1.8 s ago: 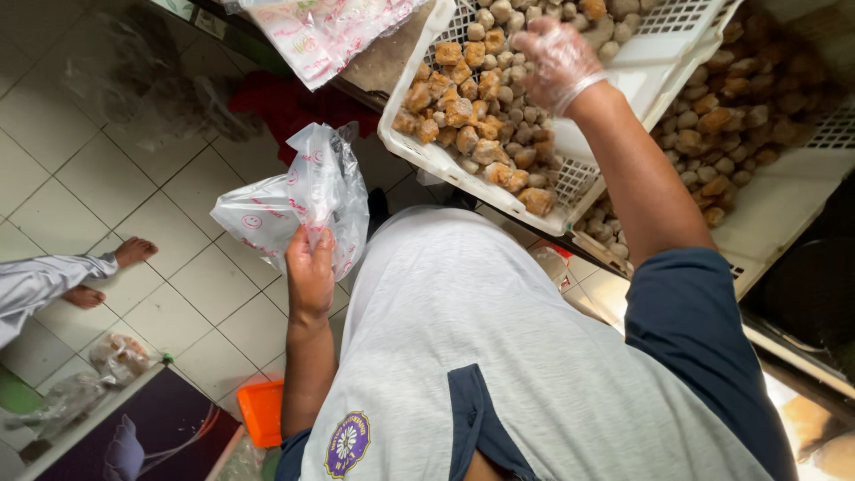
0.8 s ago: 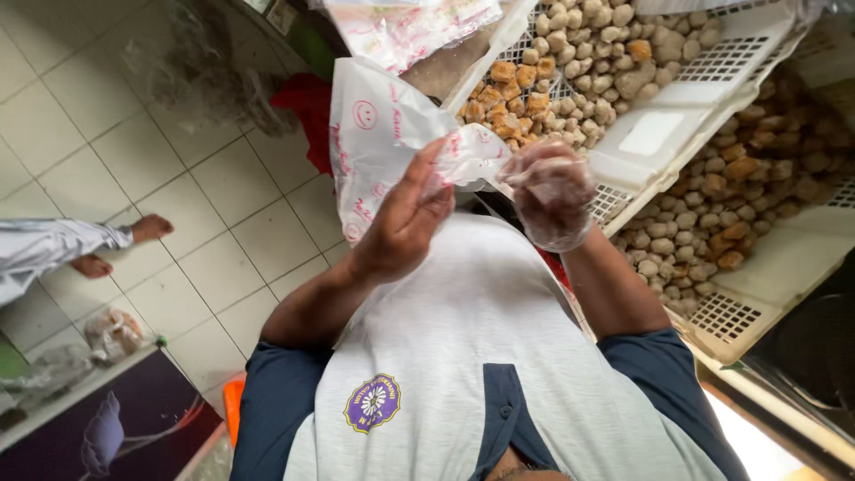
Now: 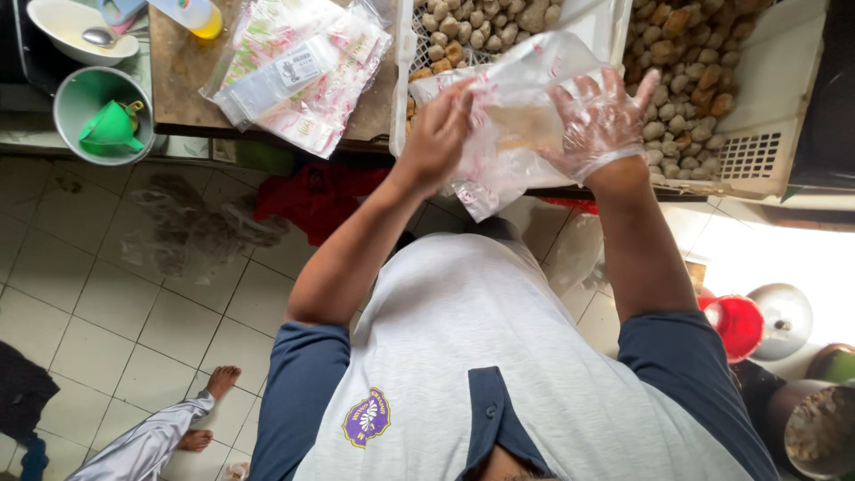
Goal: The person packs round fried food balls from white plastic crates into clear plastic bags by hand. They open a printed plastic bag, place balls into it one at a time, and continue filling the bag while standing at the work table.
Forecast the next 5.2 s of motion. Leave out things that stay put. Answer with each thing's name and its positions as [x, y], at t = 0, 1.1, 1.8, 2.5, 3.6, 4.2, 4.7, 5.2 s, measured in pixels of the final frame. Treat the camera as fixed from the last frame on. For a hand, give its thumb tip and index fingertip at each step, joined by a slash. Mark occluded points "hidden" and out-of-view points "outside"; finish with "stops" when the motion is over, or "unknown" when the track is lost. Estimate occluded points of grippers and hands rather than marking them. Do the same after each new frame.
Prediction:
clear plastic bag with red print: [514, 120] [479, 109] [492, 95] [495, 98] [512, 94] [506, 78] [500, 84] [491, 82]
left hand: [476, 99]/[488, 85] [452, 102]/[463, 98] [468, 86]/[472, 87] [469, 99]/[478, 105] [485, 88]/[494, 84] [469, 78]/[483, 75] [462, 85]/[473, 84] [459, 94]/[466, 80]
right hand: [532, 137]/[554, 79] [518, 119]/[507, 103] outside [580, 23]/[584, 18] outside outside outside [509, 119]/[501, 108]

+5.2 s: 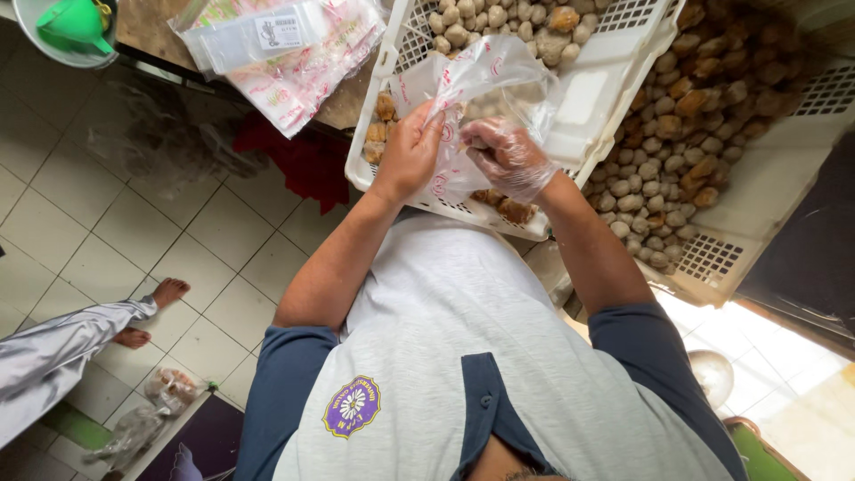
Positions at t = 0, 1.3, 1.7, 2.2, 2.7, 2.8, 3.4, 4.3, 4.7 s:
clear plastic bag with red print: [481, 114] [495, 111] [506, 140] [514, 146] [502, 137] [508, 135] [501, 129] [488, 112] [515, 125]
left hand: [442, 117]/[456, 103] [416, 110]/[445, 107] [463, 125]/[480, 115] [472, 148]/[478, 135] [454, 129]/[461, 113] [461, 130]/[463, 107] [454, 122]/[463, 107] [445, 116]/[463, 105] [435, 101]/[468, 98]
right hand: [491, 155]/[485, 142] [523, 109]/[522, 101] [521, 161]/[527, 126] [512, 30]/[508, 17] [497, 112]/[487, 102] [488, 55]/[488, 56] [496, 91]/[498, 85] [493, 144]/[485, 125] [499, 187]/[548, 116]

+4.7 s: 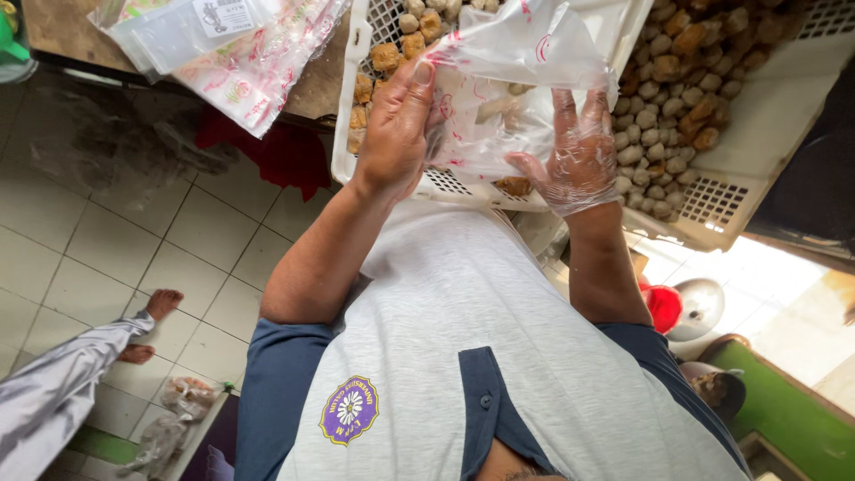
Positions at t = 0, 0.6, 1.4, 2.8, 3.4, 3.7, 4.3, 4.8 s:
clear plastic bag with red print: [508, 87] [492, 94] [480, 85] [492, 87] [494, 89] [489, 90] stops
left hand: [418, 73]/[454, 64] [468, 128]/[467, 101] [464, 96]/[462, 77] [477, 100]/[477, 91] [476, 102]/[480, 88] [452, 95]/[457, 72] [442, 79]/[449, 57] [449, 80]/[451, 57]
right hand: [494, 156]/[540, 71] [482, 160]/[503, 120] [498, 134]/[512, 111] [515, 126]/[533, 110] [510, 137]/[530, 119] [507, 131]/[513, 124] [503, 118]/[488, 96] [502, 86]/[481, 64]

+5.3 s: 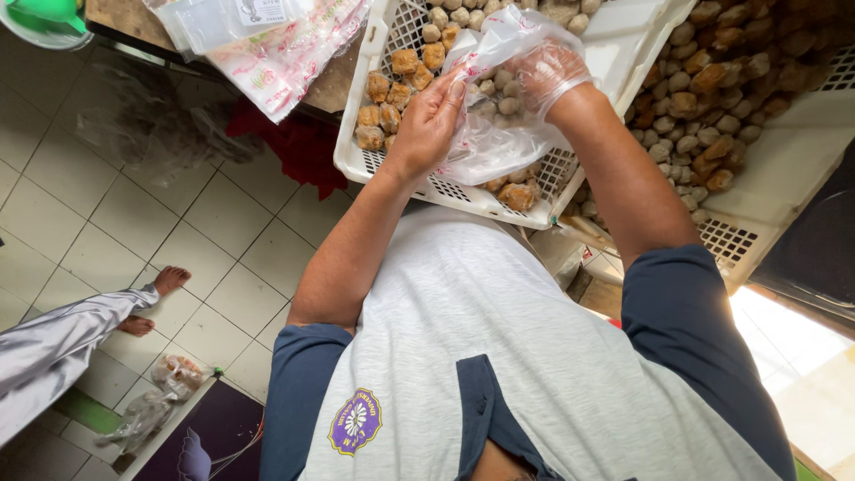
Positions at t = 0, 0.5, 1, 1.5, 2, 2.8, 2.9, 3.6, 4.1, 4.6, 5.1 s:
left hand: [463, 86]/[475, 64] [487, 118]/[491, 111] [481, 114]/[487, 107] [473, 100]/[483, 87] [470, 82]/[490, 71] [463, 78]/[483, 63] [467, 81]/[491, 69] [441, 72]/[465, 62] [455, 79]/[476, 87] [455, 79]/[479, 74] [459, 87]/[482, 84]
right hand: [530, 101]/[512, 80] [532, 21]/[535, 33] outside outside [512, 73]/[508, 63] [502, 62]/[502, 51] [509, 63]/[502, 54] outside outside [492, 66]/[492, 51] [468, 1]/outside

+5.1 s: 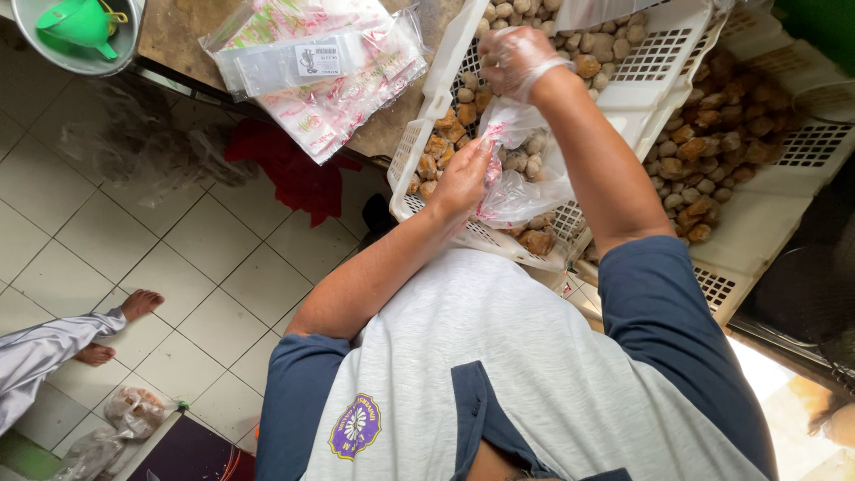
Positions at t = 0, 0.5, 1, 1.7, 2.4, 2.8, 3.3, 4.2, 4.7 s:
left hand: [487, 144]/[506, 143] [507, 157]/[522, 161] [497, 146]/[513, 138] [502, 163]/[509, 171] [495, 161]/[509, 157] [486, 151]/[502, 133] [483, 156]/[501, 142] [469, 146]/[484, 132] [472, 143]/[487, 128]
right hand: [495, 70]/[497, 64] [514, 85]/[518, 77] [526, 126]/[531, 119] [500, 91]/[500, 94] [483, 36]/[478, 26] [529, 133]/[527, 122] [596, 99]/[602, 92] [560, 91]/[559, 85] [576, 60]/[582, 40]

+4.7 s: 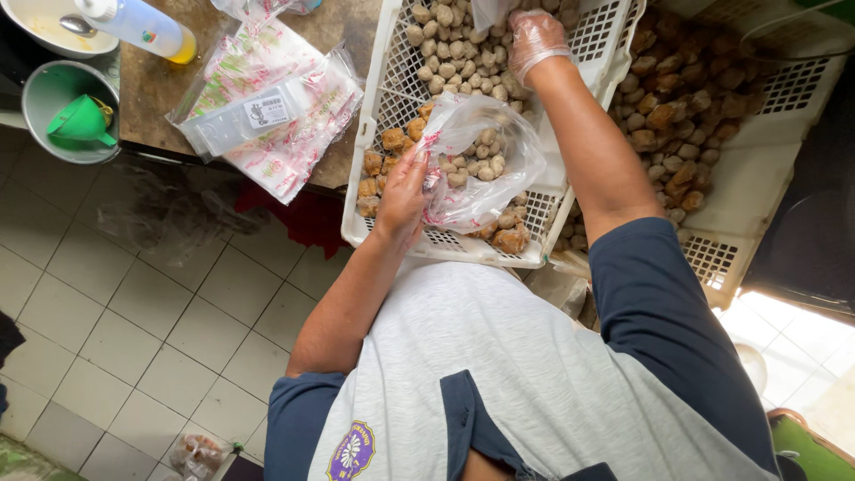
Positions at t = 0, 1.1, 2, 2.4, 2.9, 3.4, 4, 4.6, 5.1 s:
right hand: [520, 55]/[521, 34] [478, 129]/[468, 114] [570, 35]/[573, 28] [520, 103]/[517, 102] [494, 83]/[496, 72] [503, 86]/[501, 75] [510, 97]/[513, 89] [491, 87]/[491, 80] [501, 31]/[495, 12]

